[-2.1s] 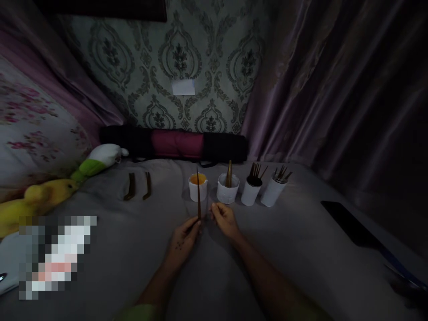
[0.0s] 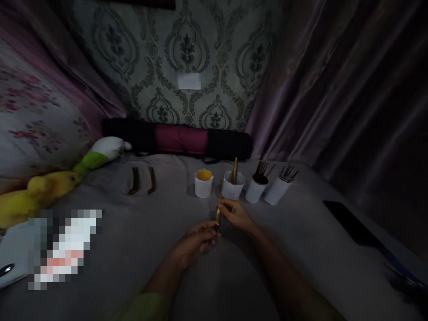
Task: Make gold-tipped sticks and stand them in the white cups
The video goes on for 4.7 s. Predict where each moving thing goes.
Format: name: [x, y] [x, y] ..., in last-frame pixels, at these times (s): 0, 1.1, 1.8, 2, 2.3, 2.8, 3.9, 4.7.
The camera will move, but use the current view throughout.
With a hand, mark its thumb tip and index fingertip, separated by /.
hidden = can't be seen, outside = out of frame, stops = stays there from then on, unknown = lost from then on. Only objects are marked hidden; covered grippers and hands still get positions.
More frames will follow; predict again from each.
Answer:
thin gold-tipped stick: [219, 203] [228, 208] [231, 205] [234, 203] [240, 191] [252, 173] [243, 165] [236, 171]
left hand: [217, 232]/[219, 226] [219, 234]/[221, 228] [214, 226]/[215, 229] [210, 224]/[213, 223] [205, 220]/[209, 220] stops
right hand: [219, 205]/[216, 210] [241, 180]/[237, 185] [251, 179]/[248, 185] [256, 175]/[252, 182] [261, 164]/[259, 171] [275, 142]/[272, 153] [251, 142]/[249, 147] [234, 154]/[232, 159]

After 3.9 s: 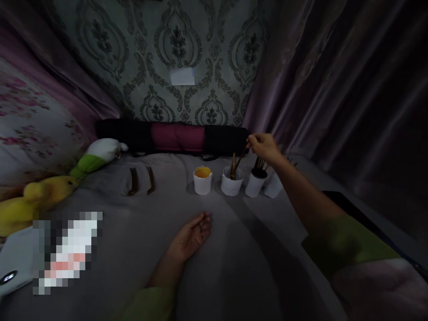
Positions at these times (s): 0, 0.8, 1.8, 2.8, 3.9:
thin gold-tipped stick: [241, 160] [234, 166] [234, 167] [234, 166] hidden
right hand: [248, 136]/[246, 141] [231, 149]/[230, 154] [232, 152]/[230, 153] [240, 144]/[237, 147] [219, 173]/[217, 181]

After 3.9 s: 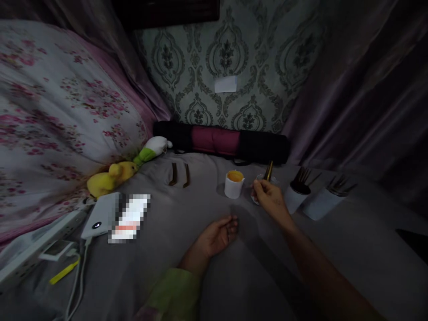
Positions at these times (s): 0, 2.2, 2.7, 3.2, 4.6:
left hand: [232, 218]/[236, 219] [193, 182]/[193, 181] [188, 178]/[187, 179] [188, 180]/[188, 180] [188, 185]/[186, 183]
right hand: [254, 181]/[251, 188] [244, 207]/[242, 215] stops

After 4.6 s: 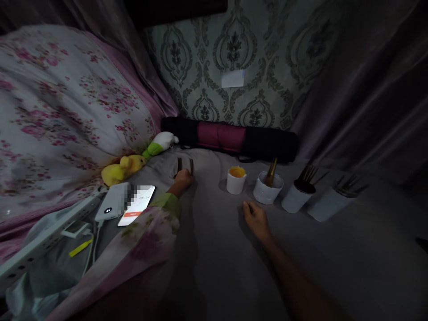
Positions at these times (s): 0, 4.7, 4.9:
left hand: [191, 179]/[190, 178] [218, 200]/[219, 194] [219, 201]/[220, 195]
right hand: [244, 203]/[242, 211] [214, 260]/[215, 274] [233, 216]/[230, 216]

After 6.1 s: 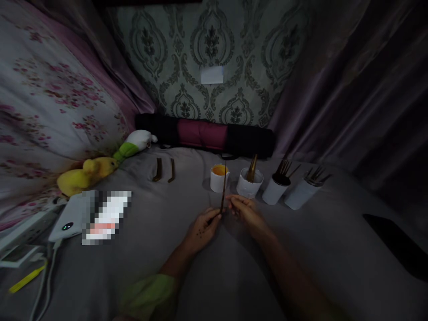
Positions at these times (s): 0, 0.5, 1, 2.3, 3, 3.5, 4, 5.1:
thin gold-tipped stick: [224, 189] [231, 199] [232, 200] [235, 203] [234, 205] [236, 205] [244, 205] [274, 163]
left hand: [221, 216]/[229, 210] [226, 222]/[235, 220] [227, 224]/[234, 225] [226, 226]/[229, 219] [226, 231]/[228, 221] [225, 230]/[227, 223] [226, 232]/[228, 225] [217, 214]/[220, 214]
right hand: [232, 198]/[226, 198] [233, 196]/[229, 199] [231, 198]/[231, 203] [234, 200]/[231, 205] [234, 201]/[235, 206] [245, 188]/[241, 192] [260, 182]/[257, 188] [301, 140]/[294, 147]

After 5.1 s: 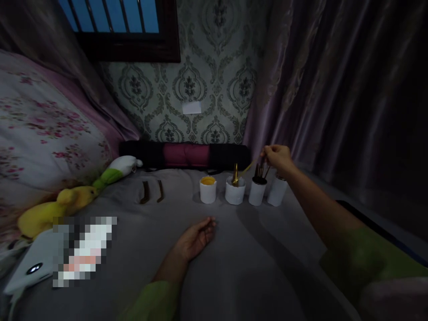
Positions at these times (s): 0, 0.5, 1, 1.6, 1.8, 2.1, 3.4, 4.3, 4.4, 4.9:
thin gold-tipped stick: [250, 166] [247, 169] [245, 173] [242, 175] [242, 176] [240, 177] [240, 176] [240, 176] [240, 176] hidden
right hand: [264, 146]/[261, 152] [258, 146]/[254, 152] [248, 153]/[246, 157] [242, 161]/[240, 165] [242, 163]/[240, 167] [241, 165]/[240, 170] [241, 168]/[240, 171] [249, 160]/[246, 167] [251, 160]/[246, 167] [245, 169]/[240, 177]

